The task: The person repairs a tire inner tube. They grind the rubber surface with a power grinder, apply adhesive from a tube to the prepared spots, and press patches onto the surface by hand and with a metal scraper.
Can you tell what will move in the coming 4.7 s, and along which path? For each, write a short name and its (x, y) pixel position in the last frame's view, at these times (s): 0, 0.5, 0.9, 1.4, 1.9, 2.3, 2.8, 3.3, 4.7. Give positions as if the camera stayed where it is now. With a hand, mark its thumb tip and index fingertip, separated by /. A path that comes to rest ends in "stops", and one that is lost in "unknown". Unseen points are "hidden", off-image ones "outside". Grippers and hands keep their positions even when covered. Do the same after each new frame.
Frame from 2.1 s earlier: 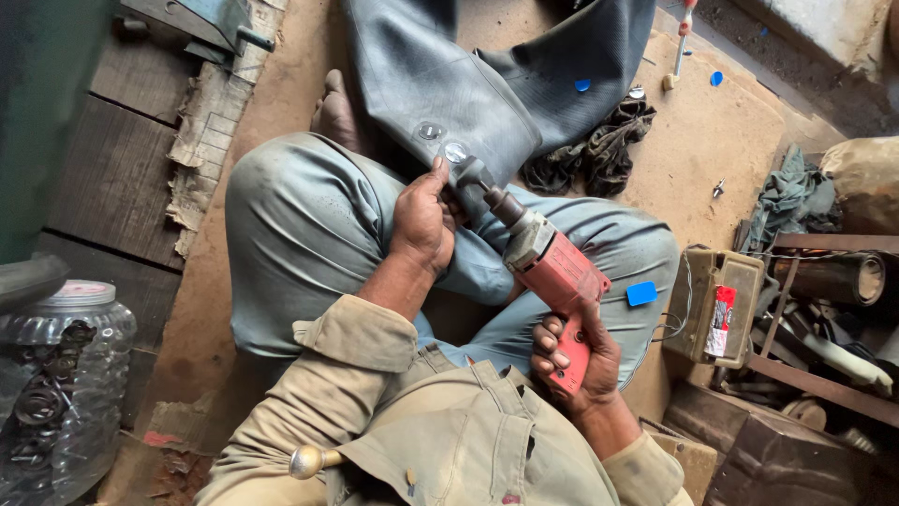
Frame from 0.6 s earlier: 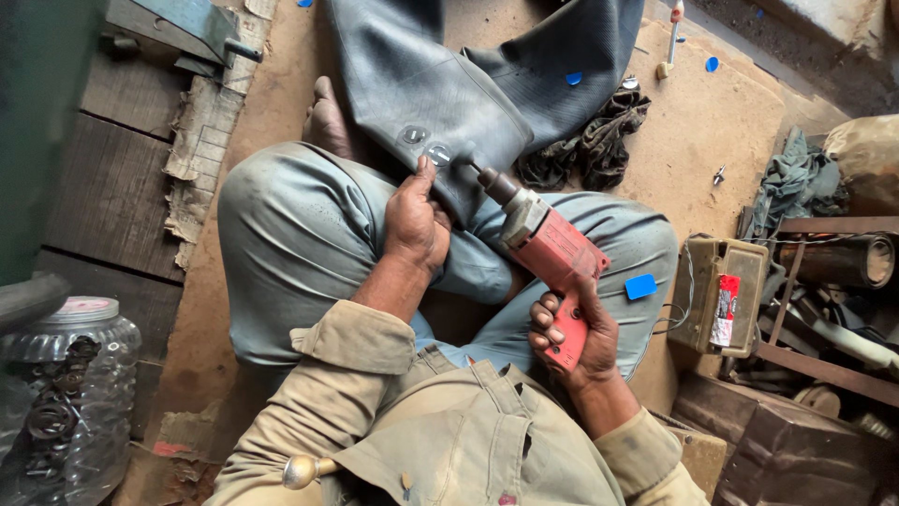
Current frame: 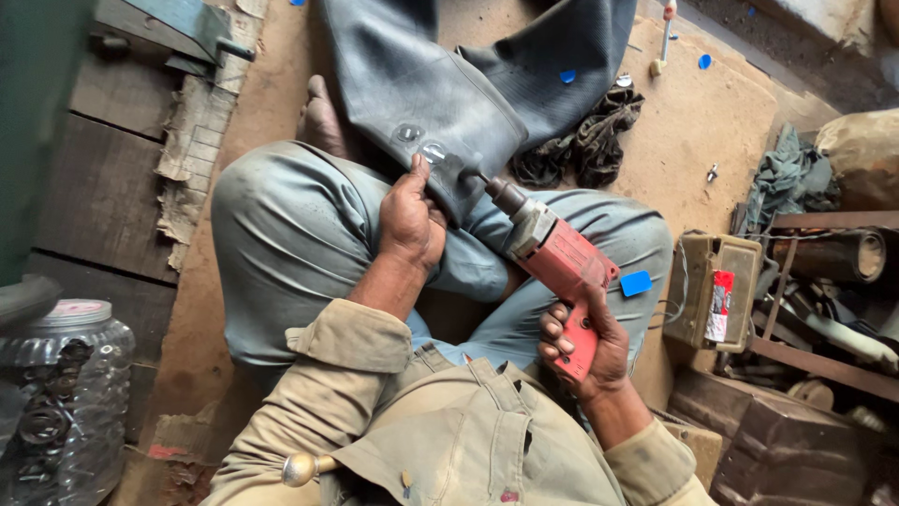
red power grinder: (563, 260) (558, 267) (566, 264) (567, 271) (566, 273) (557, 273) (543, 255) (548, 251) (545, 259)
right hand: (602, 289)/(562, 311) (598, 295)/(560, 315) (608, 294)/(565, 312) (608, 300)/(568, 320) (605, 304)/(566, 327) (595, 302)/(558, 323) (582, 282)/(544, 302) (587, 281)/(546, 296) (582, 292)/(542, 312)

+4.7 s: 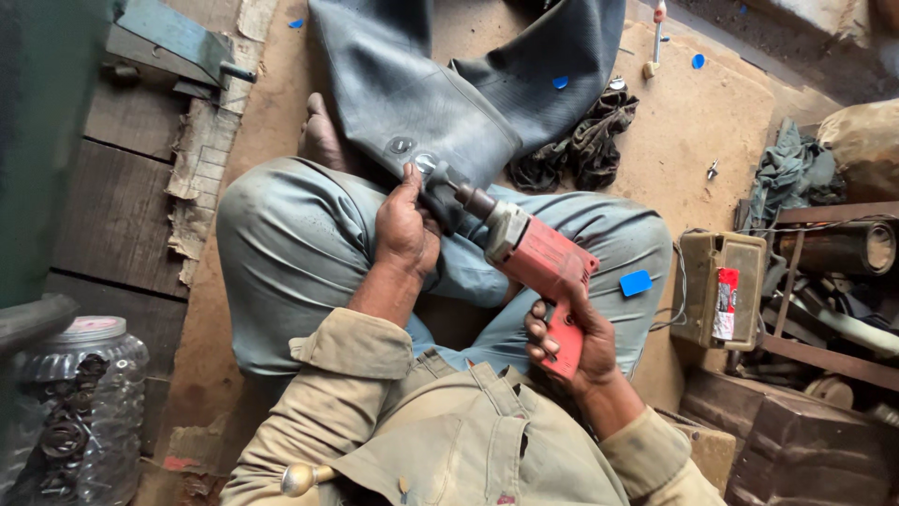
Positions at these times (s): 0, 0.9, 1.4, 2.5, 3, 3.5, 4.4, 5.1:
red power grinder: (544, 259) (548, 260) (692, 290) outside hidden hidden outside outside
black rubber inner tube: (438, 103) (445, 101) (445, 102) (461, 110) (466, 68) (459, 60) (460, 104) (462, 123)
left hand: (407, 164)/(430, 165) (409, 163)/(432, 163) (407, 171)/(429, 170) (408, 190)/(429, 184) (409, 146)/(459, 154) (404, 144)/(441, 169) (421, 183)/(433, 185) (427, 175)/(447, 172)
right hand: (582, 290)/(542, 311) (589, 289)/(550, 310) (739, 336)/(693, 317) outside/(880, 369) (737, 279)/(721, 278) unknown

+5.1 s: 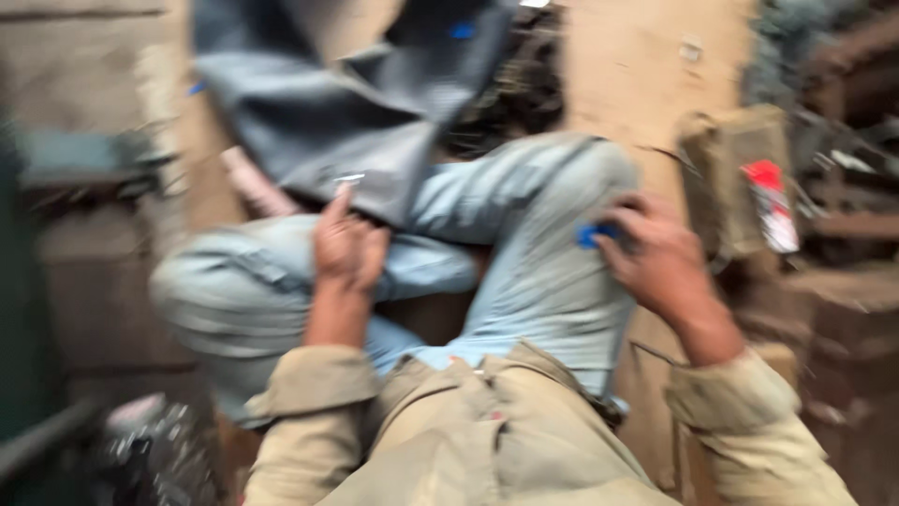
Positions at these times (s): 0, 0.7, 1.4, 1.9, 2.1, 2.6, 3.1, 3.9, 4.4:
black rubber inner tube: (354, 115) (298, 97) (294, 77) (289, 73) (286, 71) (300, 80) (306, 84) (318, 116) (327, 115)
blue-backed black repair patch: (596, 235) (419, 165) (394, 189) (384, 198) (380, 195) (376, 198) (376, 197) (500, 156) (587, 199)
left hand: (340, 183)/(362, 171) (309, 187)/(331, 175) (305, 168)/(334, 162) (307, 167)/(333, 163) (328, 169)/(339, 165) (351, 176)/(343, 167) (352, 177)/(343, 170) (303, 187)/(337, 166) (376, 217)/(369, 200)
right hand: (596, 239)/(599, 215) (412, 167)/(405, 161) (396, 172)/(397, 174) (386, 179)/(389, 185) (386, 179)/(389, 186) (402, 156)/(402, 164) (368, 180)/(366, 166) (488, 169)/(490, 157) (599, 179)/(600, 168)

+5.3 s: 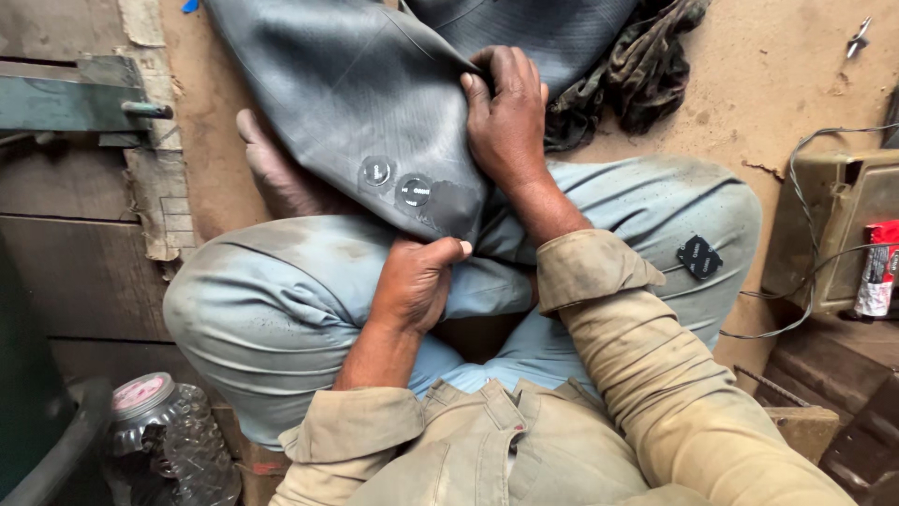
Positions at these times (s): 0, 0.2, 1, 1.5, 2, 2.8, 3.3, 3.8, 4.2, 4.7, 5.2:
black rubber inner tube: (400, 87) (398, 86) (419, 111) (455, 111) (440, 116) (440, 116) (440, 116) (440, 116) (440, 116) (416, 113) (389, 144)
red and white adhesive tube: (879, 270) (879, 270) (879, 270) (879, 270) outside (567, 343) (548, 294) (537, 265) (573, 208) (556, 214) (514, 250)
left hand: (463, 246)/(462, 211) (463, 246)/(461, 207) (467, 257)/(465, 215) (451, 257)/(452, 233) (469, 337)/(452, 293) (474, 422)/(467, 401) (465, 357)/(438, 344) (450, 300)/(447, 304) (380, 242)/(402, 231) (389, 188)/(403, 178) (359, 213)/(381, 208)
right hand: (466, 75)/(474, 67) (467, 75)/(473, 64) (511, 105)/(525, 61) outside outside (661, 287)/(627, 276) (629, 234)/(600, 229) (616, 222)/(586, 222) (641, 184)/(612, 187) (624, 188)/(602, 188) (567, 227)/(558, 208)

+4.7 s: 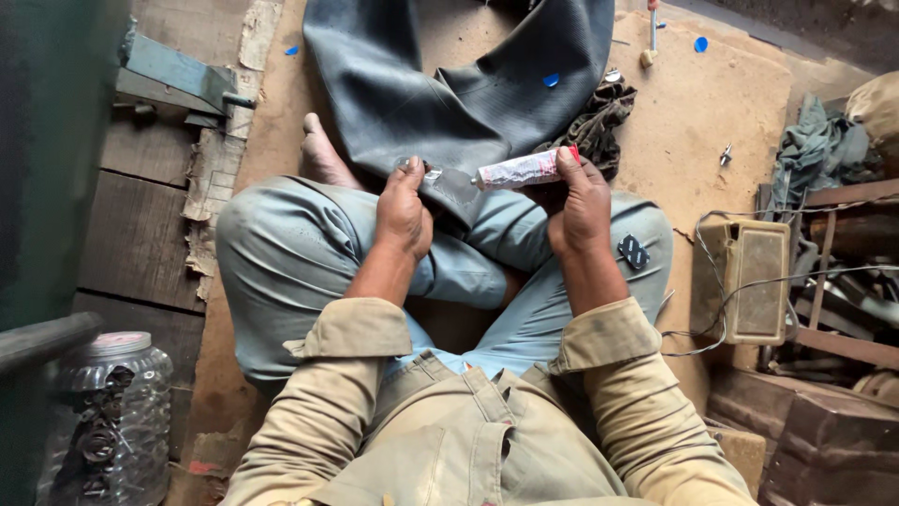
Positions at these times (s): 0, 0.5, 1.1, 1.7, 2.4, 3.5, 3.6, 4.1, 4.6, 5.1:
black rubber inner tube: (442, 104) (427, 107) (419, 111) (426, 106) (430, 106) (428, 106) (435, 108) (440, 106) (437, 105) (445, 109)
red and white adhesive tube: (525, 169) (498, 171) (480, 173) (471, 162) (492, 158) (486, 163) (501, 163) (492, 163) (495, 166) (486, 178)
left hand: (411, 159)/(422, 157) (391, 161)/(406, 164) (393, 162)/(408, 165) (396, 163)/(411, 169) (395, 162)/(411, 167) (394, 162)/(412, 166) (395, 162)/(413, 167) (399, 162)/(417, 168) (414, 165)/(431, 178) (427, 180)/(428, 191)
right hand: (567, 151)/(554, 154) (533, 150)/(528, 146) (514, 152)/(510, 144) (501, 138)/(497, 131) (518, 136)/(516, 129) (520, 139)/(516, 132) (523, 138)/(520, 132) (521, 136)/(517, 129) (544, 145)/(523, 151) (527, 160)/(516, 158)

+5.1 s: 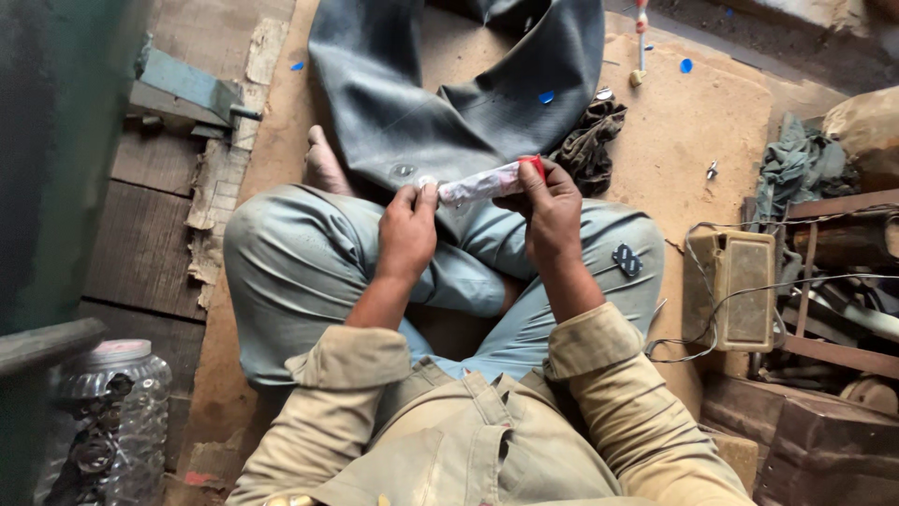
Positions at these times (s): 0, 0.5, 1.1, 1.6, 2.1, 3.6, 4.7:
red and white adhesive tube: (489, 183) (497, 197) (520, 194) (613, 158) (547, 169) (492, 163) (492, 159)
left hand: (430, 184)/(431, 195) (451, 203)/(450, 194) (467, 186)/(460, 200) (421, 192)/(415, 193) (424, 170)/(448, 171) stops
right hand: (529, 166)/(518, 164) (538, 183)/(525, 183) (571, 184)/(554, 184) (656, 153)/(624, 142) (529, 180)/(535, 161) (471, 179)/(479, 159) (473, 178)/(482, 158)

